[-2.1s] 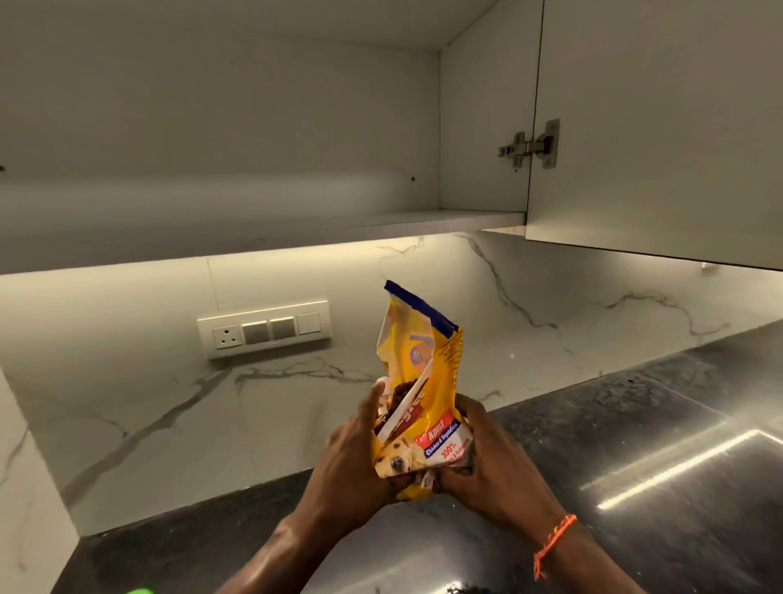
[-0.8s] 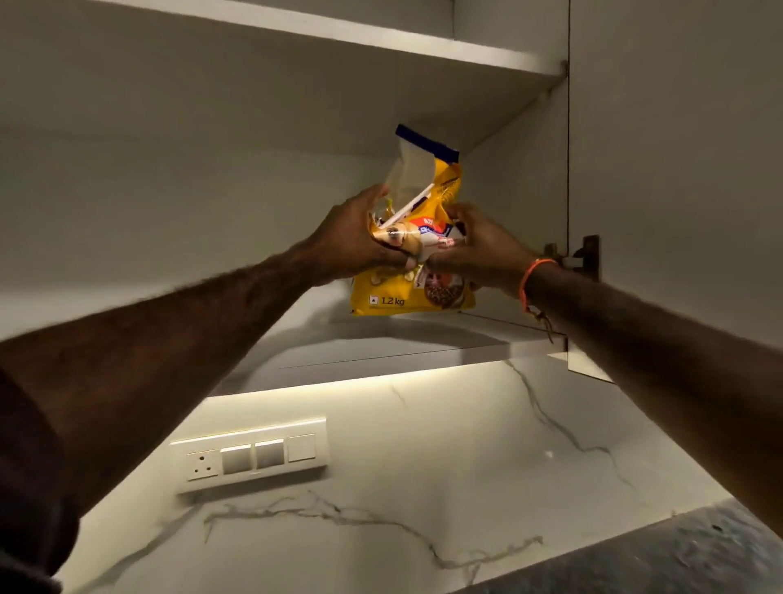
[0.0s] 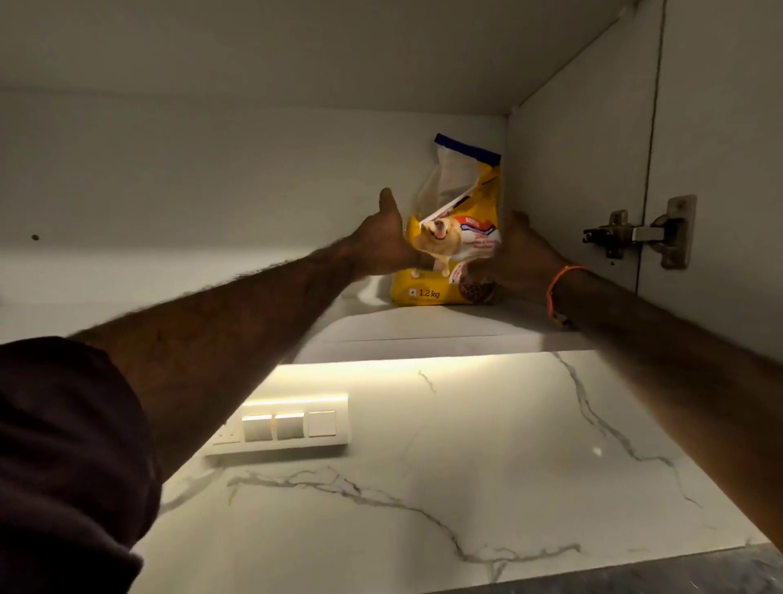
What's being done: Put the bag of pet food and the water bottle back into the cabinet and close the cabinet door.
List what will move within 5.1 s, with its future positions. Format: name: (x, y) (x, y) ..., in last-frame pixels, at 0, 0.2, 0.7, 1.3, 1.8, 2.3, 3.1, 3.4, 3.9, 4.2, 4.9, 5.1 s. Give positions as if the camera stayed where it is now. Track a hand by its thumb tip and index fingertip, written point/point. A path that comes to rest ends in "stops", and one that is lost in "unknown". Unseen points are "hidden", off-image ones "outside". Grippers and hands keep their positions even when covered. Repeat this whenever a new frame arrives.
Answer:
green water bottle: hidden hidden outside outside outside outside (29, 90) (113, 165) (129, 210) (118, 210) (4, 198) (4, 198)
left hand: (441, 261)/(384, 190) (427, 261)/(362, 188) (135, 441)/(83, 293) outside outside outside outside (96, 105)/(100, 86) (120, 206)/(91, 133) (106, 210)/(82, 159) (226, 224)/(222, 170) (377, 264)/(358, 182)
right hand: (455, 276)/(493, 228) (427, 278)/(462, 228) (190, 409)/(278, 294) outside outside outside outside/(70, 60) (58, 167)/(160, 135) (107, 220)/(180, 186) (127, 235)/(210, 178) (230, 292)/(328, 199) (362, 321)/(457, 213)

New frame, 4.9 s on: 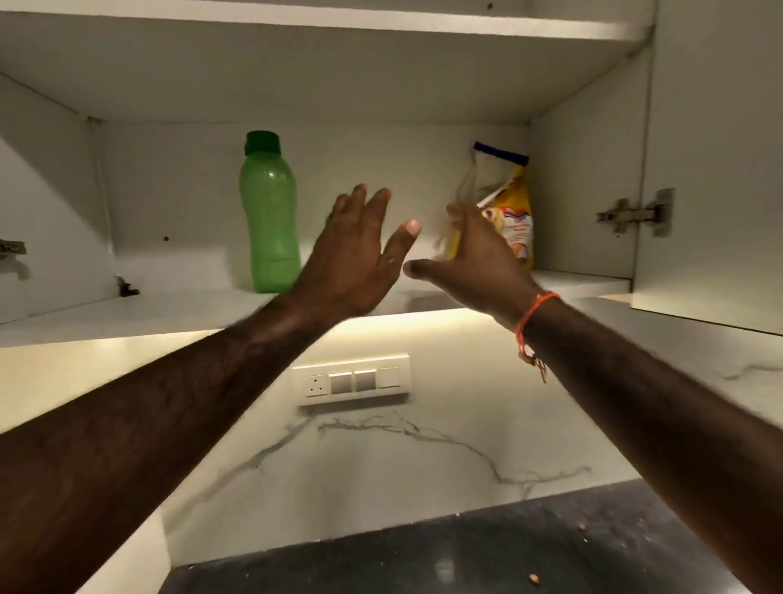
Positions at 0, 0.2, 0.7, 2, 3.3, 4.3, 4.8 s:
brown cabinet door with task sheet: (716, 165) (716, 165) (716, 165) (772, 126) (496, 156) hidden hidden
left hand: (412, 221)/(383, 188) (519, 237)/(483, 195) outside outside (368, 263)/(367, 210) unknown
right hand: (403, 261)/(446, 203) (506, 266)/(546, 210) outside (754, 361)/outside (384, 326)/(387, 281) unknown

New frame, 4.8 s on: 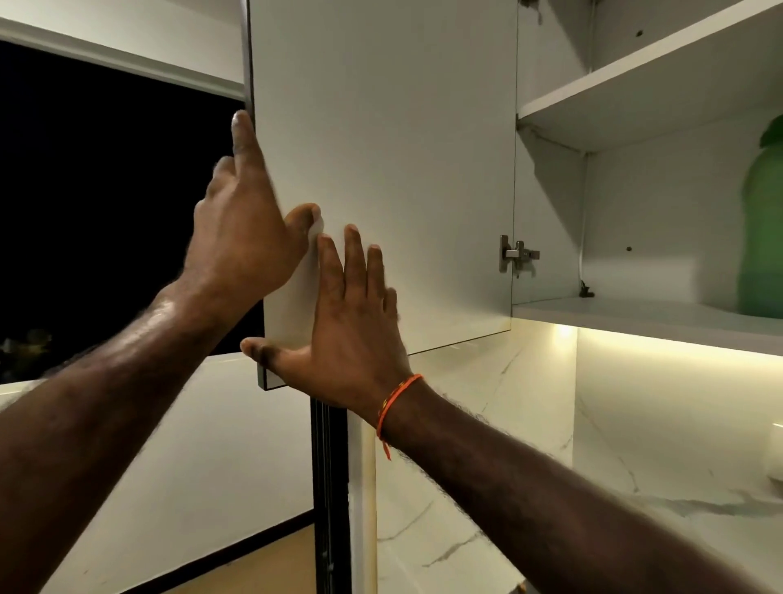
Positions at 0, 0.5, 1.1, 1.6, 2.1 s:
brown cabinet door labeled WS 19: (385, 178) (410, 183) (676, 164) (660, 158) (642, 130)
left hand: (314, 203)/(231, 107) (450, 157)/(388, 14) outside outside outside
right hand: (243, 339)/(327, 232) (359, 354)/(438, 185) outside outside outside

